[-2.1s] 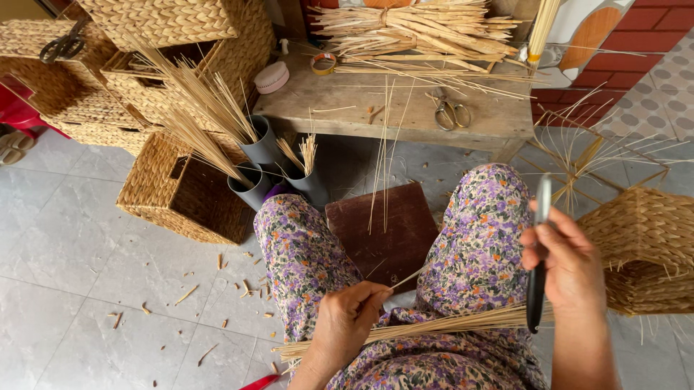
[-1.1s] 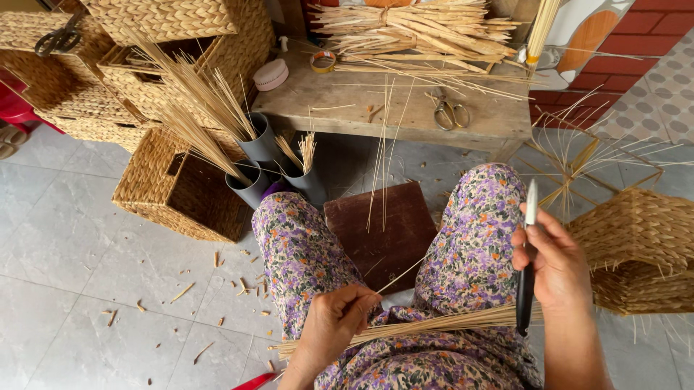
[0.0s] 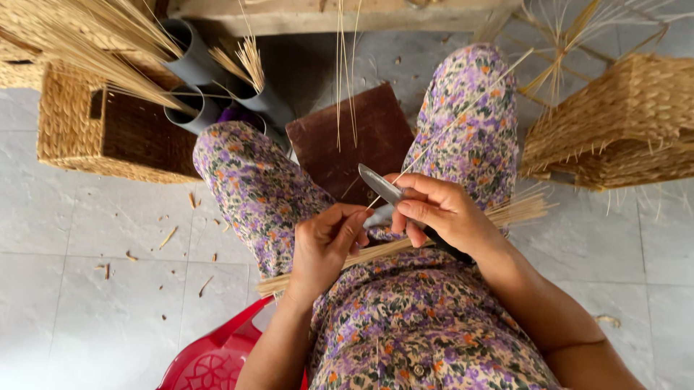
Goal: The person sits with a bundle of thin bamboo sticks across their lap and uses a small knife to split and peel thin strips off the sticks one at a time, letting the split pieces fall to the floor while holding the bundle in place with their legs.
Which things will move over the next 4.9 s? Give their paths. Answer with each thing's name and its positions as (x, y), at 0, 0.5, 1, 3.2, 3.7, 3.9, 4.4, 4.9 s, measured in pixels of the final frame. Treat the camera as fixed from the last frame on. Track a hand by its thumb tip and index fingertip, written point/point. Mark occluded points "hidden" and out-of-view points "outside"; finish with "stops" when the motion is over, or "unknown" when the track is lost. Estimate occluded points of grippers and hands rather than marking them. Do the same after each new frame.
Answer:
small knife with black handle: (412, 212) (459, 179) (460, 195) (553, 160) (534, 189) (520, 175) (494, 143) (470, 112)
thin bamboo stick: (439, 135) (388, 203) (387, 150) (406, 239) (420, 232) (387, 217) (252, 154) (216, 76)
left hand: (360, 215)/(368, 214) (342, 237)/(352, 243) (338, 216)/(347, 218) (385, 245)/(387, 237) (396, 240)/(392, 238) (382, 216)/(380, 214) (209, 79)/(216, 87) (151, 54)/(149, 67)
right hand: (403, 206)/(385, 181) (457, 166)/(446, 145) (454, 187)/(439, 150) (582, 108)/(569, 132) (569, 130)/(564, 161) (541, 125)/(538, 146) (499, 124)/(490, 117) (476, 96)/(463, 87)

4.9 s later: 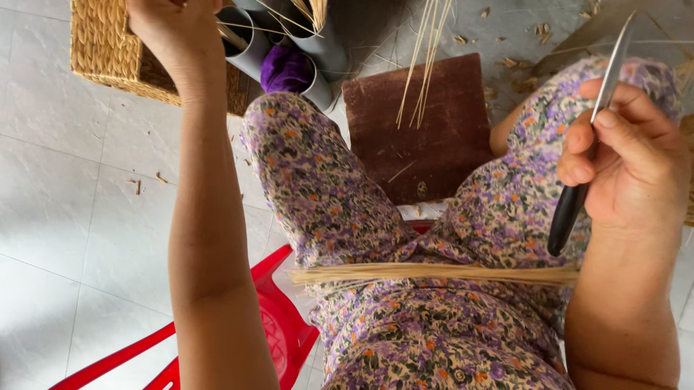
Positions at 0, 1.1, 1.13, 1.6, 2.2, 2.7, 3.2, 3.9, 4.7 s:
small knife with black handle: (590, 135) (527, 136) (527, 136) (525, 138) (524, 134) (555, 126) outside (540, 244) (564, 195)
thin bamboo stick: (276, 15) (270, 11) (269, 10) outside hidden hidden hidden hidden hidden
thin bamboo stick: hidden hidden hidden hidden hidden hidden hidden (484, 114) (461, 201)
left hand: outside outside outside outside (267, 22)/(250, 3) (360, 135)/(363, 116) (448, 270)/(445, 260) (388, 196)/(389, 191) (379, 238)/(376, 243)
right hand: (609, 118)/(595, 100) (532, 122)/(515, 108) (531, 122)/(515, 107) (530, 125)/(511, 109) (527, 120)/(510, 104) (565, 111)/(546, 88) outside (541, 234)/(541, 178) (567, 177)/(562, 157)

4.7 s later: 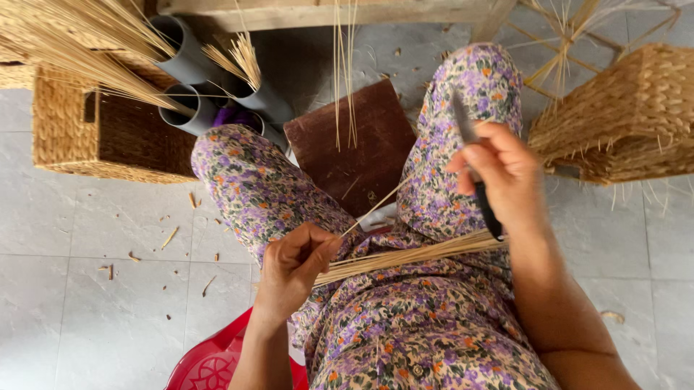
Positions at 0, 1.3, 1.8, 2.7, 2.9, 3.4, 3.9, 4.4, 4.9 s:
small knife with black handle: (475, 165) (478, 169) (522, 161) (478, 171) (527, 154) (394, 207) (474, 173) (425, 196) (446, 188)
thin bamboo stick: (396, 191) (449, 163) (383, 138) (388, 194) (377, 184) (397, 167) (391, 189) (382, 176) (390, 189)
left hand: (334, 241)/(333, 247) (353, 236)/(352, 241) (303, 241)/(304, 242) (328, 246)/(328, 249) (313, 245)/(313, 246) (339, 236)/(338, 239) (326, 248)/(325, 252) (327, 235)/(328, 240) (328, 242)/(326, 248)
right hand: (471, 149)/(463, 135) (471, 152)/(463, 127) (519, 142)/(509, 117) (475, 152)/(465, 130) (529, 129)/(524, 105) (392, 210)/(375, 188) (470, 155)/(462, 129) (432, 205)/(413, 170) (437, 175)/(426, 163)

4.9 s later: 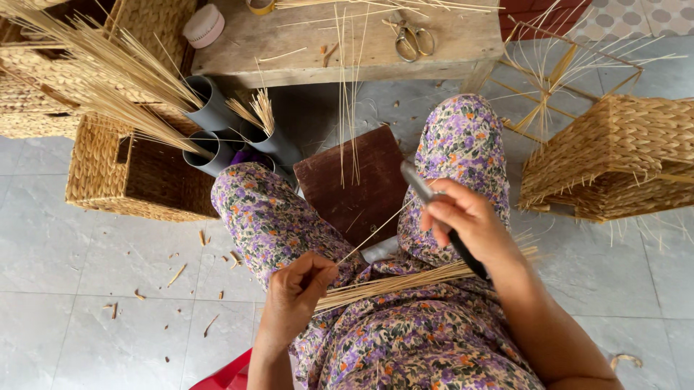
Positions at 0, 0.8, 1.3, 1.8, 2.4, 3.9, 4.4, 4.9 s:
small knife with black handle: (442, 219) (431, 234) (396, 237) (415, 233) (385, 236) (470, 205) (414, 233) (468, 200)
thin bamboo stick: (390, 220) (96, 274) (315, 212) (361, 206) (393, 192) (393, 229) (405, 214) (390, 226)
left hand: (332, 270)/(330, 276) (70, 278)/(75, 279) (324, 214)/(327, 214) (335, 239)/(340, 223) (353, 243)/(360, 237) (360, 260)/(365, 260) (377, 243)/(384, 240) (355, 256)/(360, 256)
right hand: (433, 207)/(423, 196) (425, 229)/(406, 219) (393, 244)/(376, 211) (408, 226)/(393, 198) (383, 236)/(367, 213) (464, 185)/(459, 164) (412, 237)/(396, 212) (461, 183)/(454, 164)

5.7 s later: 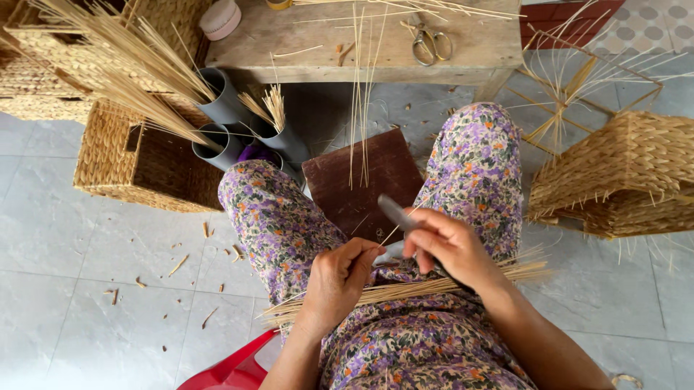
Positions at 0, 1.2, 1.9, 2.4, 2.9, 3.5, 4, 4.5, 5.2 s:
small knife with black handle: (421, 236) (490, 214) (427, 245) (523, 206) (426, 247) (513, 202) (420, 255) (473, 215) (418, 246)
thin bamboo stick: (407, 219) (396, 233) (396, 231) (402, 200) (399, 231) (399, 210) (411, 221) (428, 206) (407, 214)
left hand: (373, 252)/(380, 251) (359, 260)/(363, 259) (369, 258)/(372, 257) (354, 253)/(358, 250) (378, 255)/(381, 252) (352, 257)/(357, 254) (380, 255)/(383, 252) (361, 258)/(366, 257) (367, 254)/(370, 249)
right hand: (417, 235)/(402, 214) (485, 190)/(476, 171) (418, 235)/(403, 214) (518, 185)/(508, 160) (416, 239)/(400, 218) (513, 177)/(506, 155) (413, 249)/(394, 225) (468, 197)/(457, 184) (408, 240)/(391, 220)

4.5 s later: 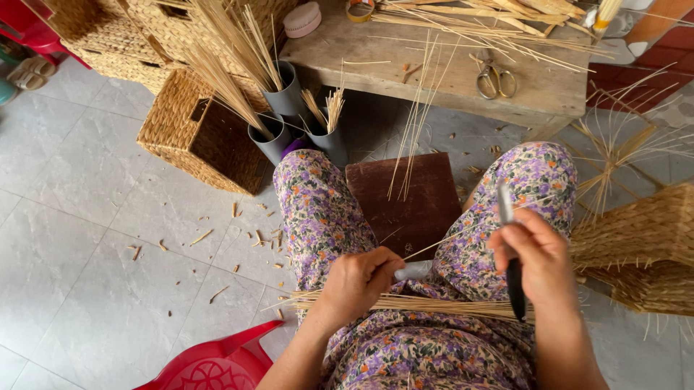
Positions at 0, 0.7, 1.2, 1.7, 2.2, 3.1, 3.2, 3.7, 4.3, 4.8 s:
small knife with black handle: (511, 249) (450, 267) (496, 252) (521, 261) (455, 263) (502, 260) (466, 263) (462, 253) (578, 248) (478, 258)
thin bamboo stick: (472, 229) (447, 233) (503, 211) (456, 202) (490, 205) (429, 211) (417, 239) (452, 222) (407, 199) (488, 214)
left hand: (395, 265)/(399, 264) (402, 262)/(405, 258) (396, 263)/(399, 261) (384, 254)/(390, 252) (392, 265)/(398, 259) (363, 262)/(372, 260) (373, 267)/(381, 266) (377, 271)/(384, 272) (337, 266)/(347, 267) (383, 278)/(391, 282)
right hand: (508, 230)/(499, 216) (441, 259)/(427, 236) (494, 234)/(485, 215) (521, 242)/(515, 210) (447, 250)/(437, 225) (498, 249)/(485, 217) (463, 259)/(447, 227) (454, 242)/(442, 230) (584, 229)/(581, 206) (473, 247)/(460, 236)

